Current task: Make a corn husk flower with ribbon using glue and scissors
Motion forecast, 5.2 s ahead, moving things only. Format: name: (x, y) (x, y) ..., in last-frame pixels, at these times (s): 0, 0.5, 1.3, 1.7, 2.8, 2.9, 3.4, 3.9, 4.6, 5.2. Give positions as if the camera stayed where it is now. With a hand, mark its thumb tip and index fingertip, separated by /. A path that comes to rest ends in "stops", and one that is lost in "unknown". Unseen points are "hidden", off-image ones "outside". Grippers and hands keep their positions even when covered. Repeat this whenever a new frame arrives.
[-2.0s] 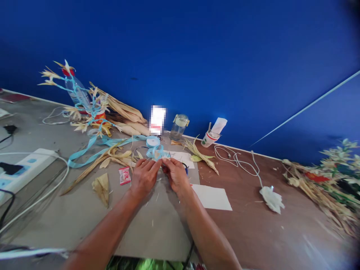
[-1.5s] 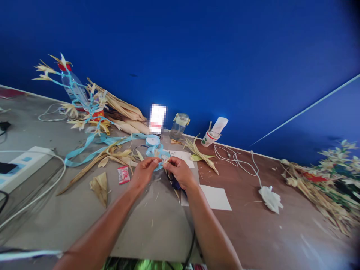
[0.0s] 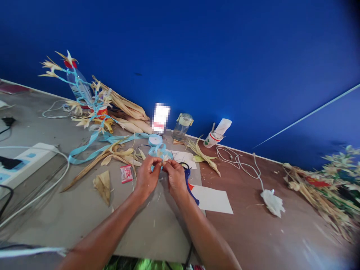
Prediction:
small corn husk flower on a wire stem: (164, 160) (163, 160) (159, 156) (162, 157) (153, 154) (154, 155) (154, 155) (154, 155) (158, 155) (157, 155)
light blue ribbon strip: (160, 154) (161, 154) (163, 156) (164, 157) (166, 149) stops
left hand: (160, 163)/(162, 162) (165, 163)/(164, 161) (160, 159)/(159, 157) (156, 155)/(152, 155) (158, 157)/(155, 155) stops
right hand: (164, 162)/(164, 165) (164, 164)/(165, 166) (166, 163)/(165, 163) (173, 157)/(172, 162) (157, 157)/(151, 156) (157, 158)/(152, 156) (163, 161)/(157, 158) (158, 158)/(155, 158) (160, 158)/(157, 161) (158, 158)/(158, 160)

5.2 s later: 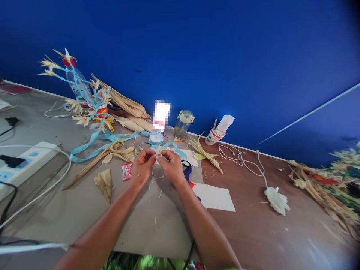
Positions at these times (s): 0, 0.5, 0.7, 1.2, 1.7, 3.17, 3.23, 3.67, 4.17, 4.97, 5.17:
left hand: (159, 156)/(156, 154) (156, 154)/(155, 151) (149, 148)/(155, 155) (158, 156)/(156, 160) (161, 157)/(161, 158) (163, 160)/(160, 158) (163, 159)/(160, 157) (160, 159)/(160, 157) (163, 159)/(163, 158) (162, 159)/(161, 158) (160, 158)/(159, 158)

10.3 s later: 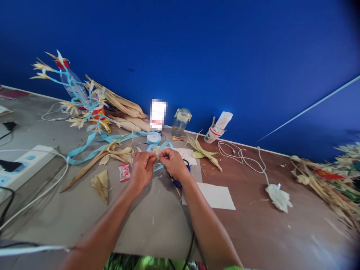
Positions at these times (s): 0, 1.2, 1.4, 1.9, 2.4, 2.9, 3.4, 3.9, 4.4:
left hand: (154, 157)/(156, 159) (156, 159)/(157, 159) (155, 159)/(157, 159) (155, 157)/(157, 159) (156, 157)/(156, 166) (155, 158)/(156, 159) stops

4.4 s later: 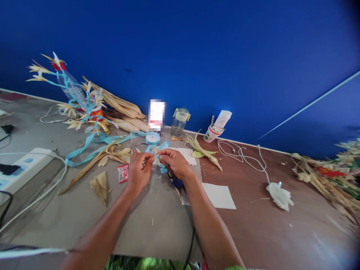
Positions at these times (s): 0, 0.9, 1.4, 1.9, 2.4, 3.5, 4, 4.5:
left hand: (153, 157)/(154, 159) (158, 162)/(162, 170) (160, 161)/(158, 163) (157, 161)/(157, 161) (159, 160)/(162, 162) (159, 162)/(159, 167) (160, 163)/(158, 169) (161, 159)/(163, 160)
right hand: (158, 157)/(158, 157) (161, 161)/(157, 162) (163, 154)/(160, 157) (165, 151)/(162, 154) (163, 152)/(161, 154) (165, 150)/(162, 153) stops

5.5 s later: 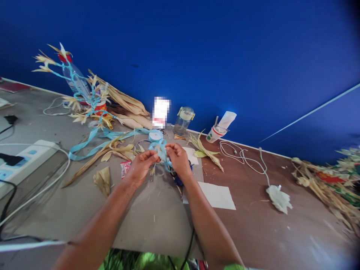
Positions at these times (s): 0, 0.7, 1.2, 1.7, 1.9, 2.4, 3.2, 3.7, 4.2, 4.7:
small corn husk flower on a wire stem: (159, 153) (159, 153) (158, 154) (157, 153) (155, 152) (155, 153) (150, 153) stops
black-handled scissors: hidden hidden (176, 161) (175, 162) (174, 160) (169, 159) (177, 156) (181, 171) (178, 178) (158, 176)
left hand: (161, 155)/(159, 159) (161, 155)/(159, 159) (156, 153)/(155, 156) (152, 150)/(151, 154) (151, 149)/(150, 153) (150, 149)/(149, 153) (147, 148)/(148, 151) (145, 147)/(145, 150) (147, 148)/(147, 151) (150, 149)/(150, 154)
right hand: (167, 148)/(165, 147) (160, 156)/(163, 157) (194, 166)/(192, 163) (177, 168)/(181, 162) (174, 170)/(178, 162) (172, 161)/(173, 158) (177, 156)/(175, 158) (184, 163)/(175, 172) (183, 176)/(168, 175) (153, 182)/(151, 179)

